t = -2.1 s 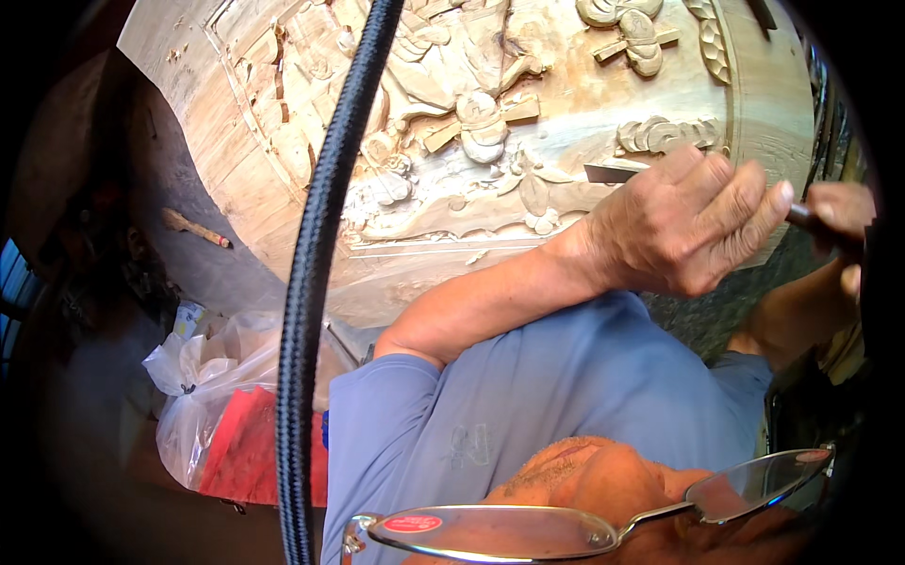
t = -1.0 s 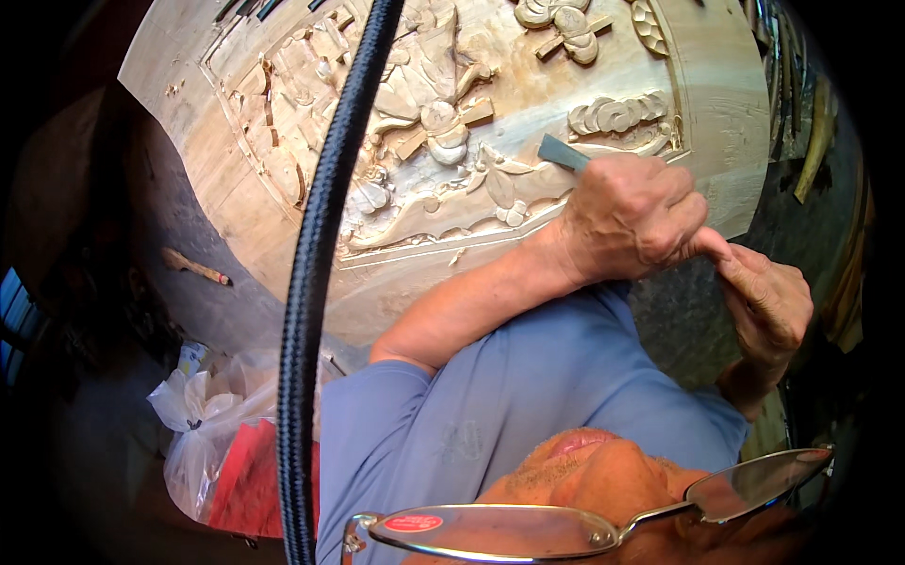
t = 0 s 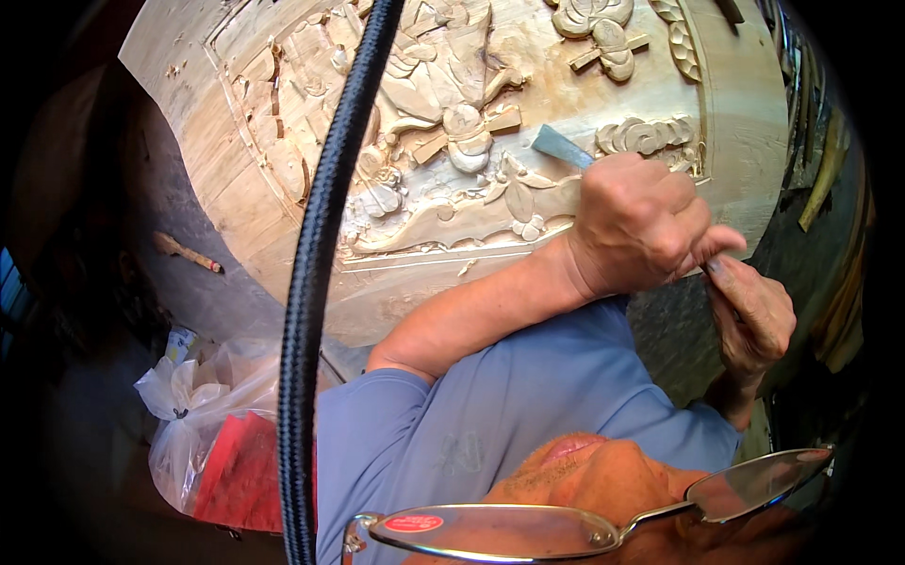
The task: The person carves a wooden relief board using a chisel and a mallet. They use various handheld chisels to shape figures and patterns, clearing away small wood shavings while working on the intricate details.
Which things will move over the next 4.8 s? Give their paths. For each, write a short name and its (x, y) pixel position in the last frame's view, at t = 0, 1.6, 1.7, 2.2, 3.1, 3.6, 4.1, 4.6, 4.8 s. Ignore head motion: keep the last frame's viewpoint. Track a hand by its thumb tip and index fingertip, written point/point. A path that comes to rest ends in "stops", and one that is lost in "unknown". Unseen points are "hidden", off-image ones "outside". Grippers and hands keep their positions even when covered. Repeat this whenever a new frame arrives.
wide flat chisel with dark wooden handle: (658, 215) (634, 264) (581, 221) (377, 80) hidden hidden (318, 79) stops
narrow chisel with brown wooden handle: hidden hidden hidden hidden hidden hidden hidden (742, 256) (729, 221)
left hand: (731, 248)/(674, 229) (591, 233)/(618, 211) (538, 192)/(533, 174) (385, 90)/(367, 86) (281, 105)/(258, 106) (417, 98)/(370, 86) (690, 289)/(725, 272) (731, 256)/(743, 238) (734, 242)/(733, 220)
right hand: (710, 279)/(715, 261) (683, 290)/(682, 254) (740, 182)/(737, 149) unknown

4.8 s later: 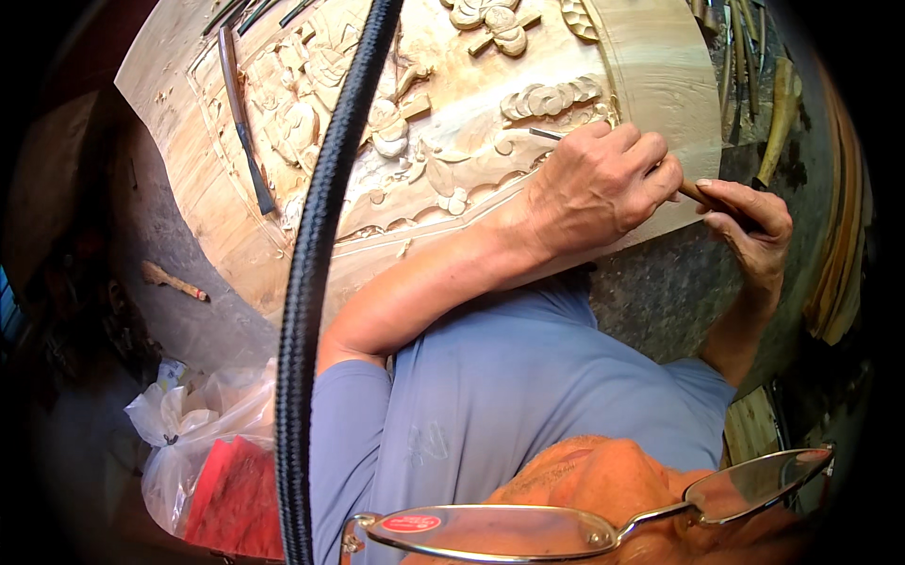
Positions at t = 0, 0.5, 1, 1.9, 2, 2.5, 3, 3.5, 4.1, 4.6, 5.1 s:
narrow chisel with brown wooden handle: (658, 175) (650, 177) (645, 174) (634, 191) (646, 197) (641, 194) (638, 191) (633, 193) (642, 202) (680, 256) (473, 236)
left hand: (667, 194)/(660, 171) (667, 191)/(662, 166) (682, 206)/(663, 171) (672, 233)/(645, 191) (674, 244)/(654, 199) (672, 237)/(647, 197) (672, 222)/(639, 198) (665, 216)/(631, 193) (662, 238)/(645, 206) (674, 258)/(686, 207) (450, 191)/(461, 149)
right hand: (705, 211)/(702, 175) (716, 213)/(710, 181) (720, 222)/(716, 187) (688, 239)/(693, 213) (695, 248)/(699, 222) (703, 246)/(702, 216) (697, 242)/(697, 216) (682, 241)/(682, 217) (688, 251)/(690, 231) (686, 322)/(717, 263) (388, 298)/(451, 283)

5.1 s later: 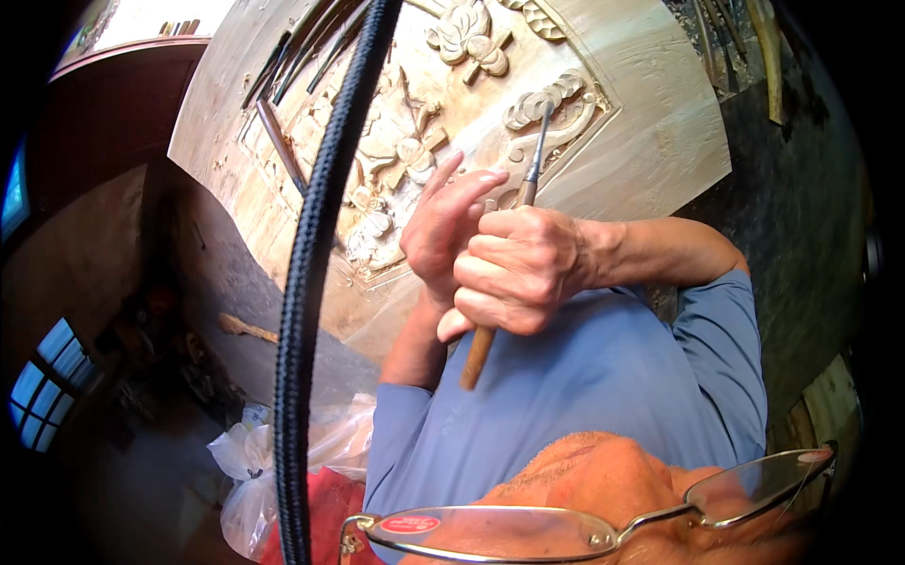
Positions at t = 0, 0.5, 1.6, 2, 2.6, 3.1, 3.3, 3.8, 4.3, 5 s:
narrow chisel with brown wooden handle: (515, 237) (502, 255) (510, 260) (509, 260) (474, 263) (468, 263) (467, 262) (471, 263) (595, 246) (691, 204)
left hand: (484, 206)/(482, 169) (388, 273)/(505, 189) (455, 273)/(497, 192) (464, 272)/(498, 191) (398, 277)/(464, 198) (402, 257)/(464, 203) (395, 261)/(463, 202) (402, 264)/(469, 197) (504, 238)/(484, 194) (630, 260)/(636, 232)
right hand: (458, 308)/(507, 282) (448, 329)/(496, 297) (467, 322)/(517, 286) (451, 304)/(500, 284) (424, 308)/(457, 287) (418, 305)/(450, 288) (416, 305)/(451, 286) (416, 308)/(462, 285) (556, 208)/(591, 234) (767, 303)/(726, 196)

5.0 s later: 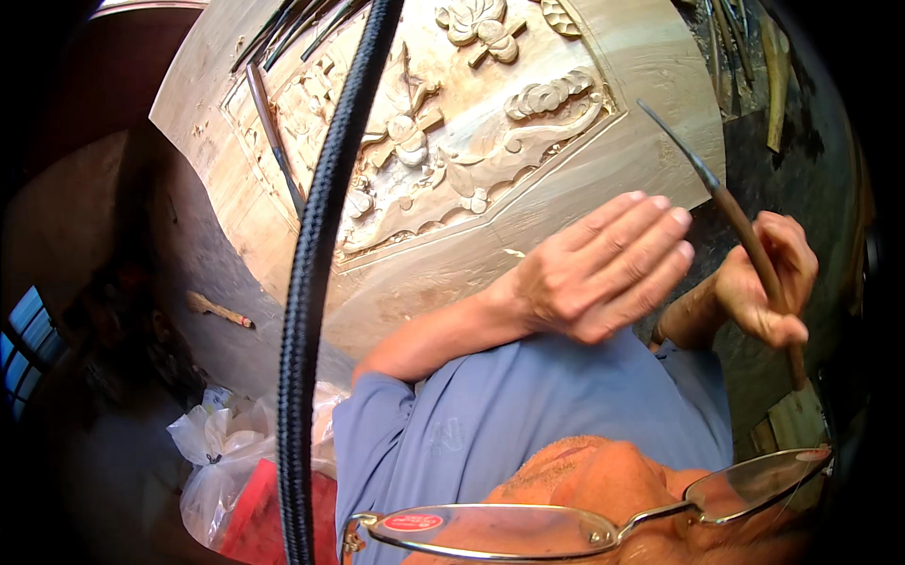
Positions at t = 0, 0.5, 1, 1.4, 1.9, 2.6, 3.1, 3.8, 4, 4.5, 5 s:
narrow chisel with brown wooden handle: (740, 223) (661, 212) (664, 194) (685, 191) (670, 137) (667, 125) (666, 123) (671, 117) (676, 115) (668, 107) (657, 110)
left hand: (664, 272)/(676, 240) (650, 203)/(663, 163) (667, 198)/(670, 148) (690, 203)/(706, 150) (677, 150)/(674, 109) (675, 137)/(672, 100) (667, 136)/(665, 105) (672, 132)/(667, 92) (682, 132)/(679, 93) (672, 126)/(670, 89) (660, 122)/(656, 85)
right hand: (798, 356)/(777, 224) (693, 235)/(667, 196) (719, 223)/(679, 191) (747, 212)/(713, 187) (738, 132)/(705, 119) (736, 116)/(704, 102) (727, 114)/(701, 105) (733, 106)/(701, 94) (743, 101)/(715, 91) (734, 96)/(705, 87) (719, 95)/(690, 90)

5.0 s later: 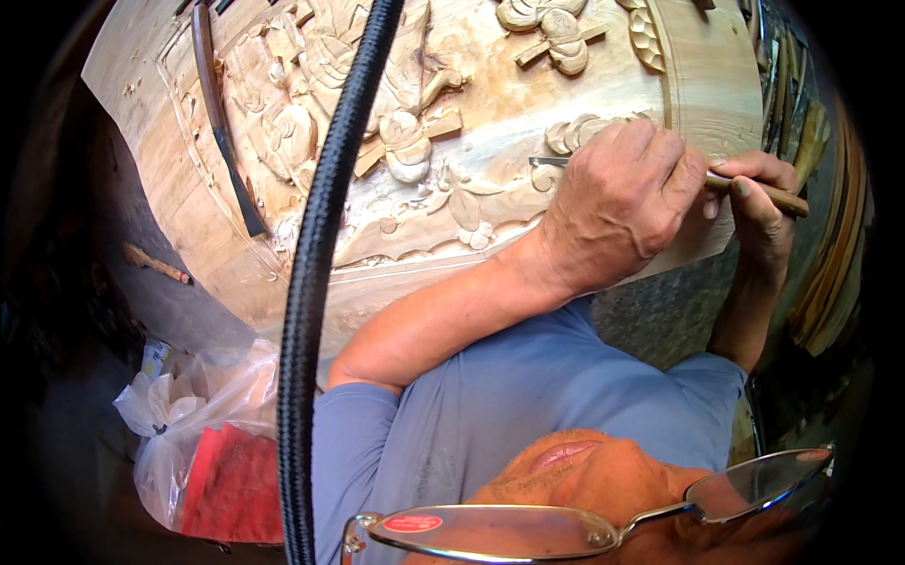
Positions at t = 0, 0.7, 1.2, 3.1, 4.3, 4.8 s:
narrow chisel with brown wooden handle: (679, 175) (660, 216) (670, 219) (655, 216) (716, 176) (709, 167)
left hand: (678, 191)/(693, 163) (695, 267)/(656, 222) (701, 242)/(664, 217) (684, 214)/(657, 213) (686, 278)/(718, 261) (707, 173)/(748, 97)
right hand: (740, 189)/(714, 167) (700, 254)/(696, 225) (709, 247)/(703, 225) (690, 245)/(687, 224) (792, 285)/(769, 210) unknown

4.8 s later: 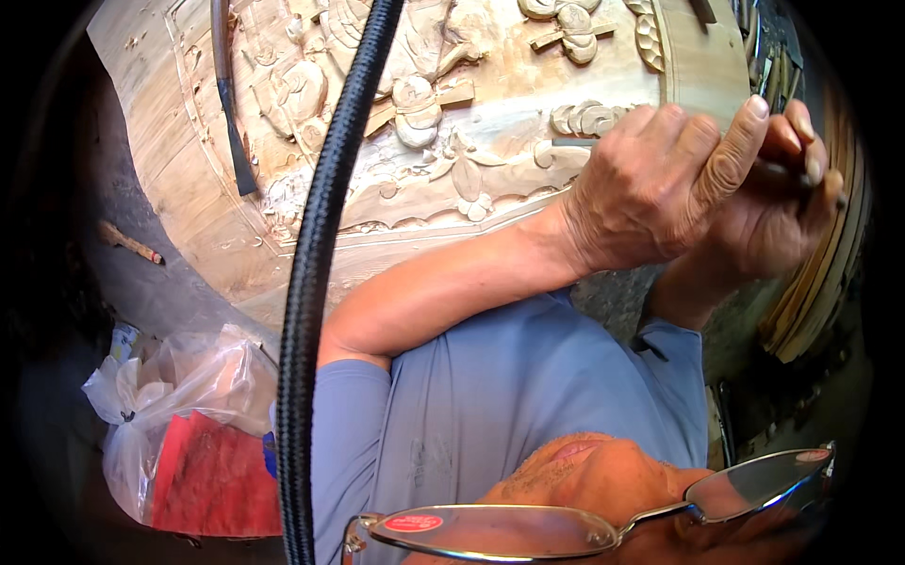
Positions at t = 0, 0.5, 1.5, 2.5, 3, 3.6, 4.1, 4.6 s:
narrow chisel with brown wooden handle: (707, 160) (688, 150) (671, 142) (658, 82) (660, 91) (642, 74) (655, 70) (642, 70)
left hand: (705, 164)/(749, 100) (695, 164)/(724, 88) (682, 153)/(699, 82) (674, 131)/(686, 46) (665, 124)/(673, 38) (661, 121)/(665, 36) (669, 131)/(682, 50) (651, 101)/(658, 27)

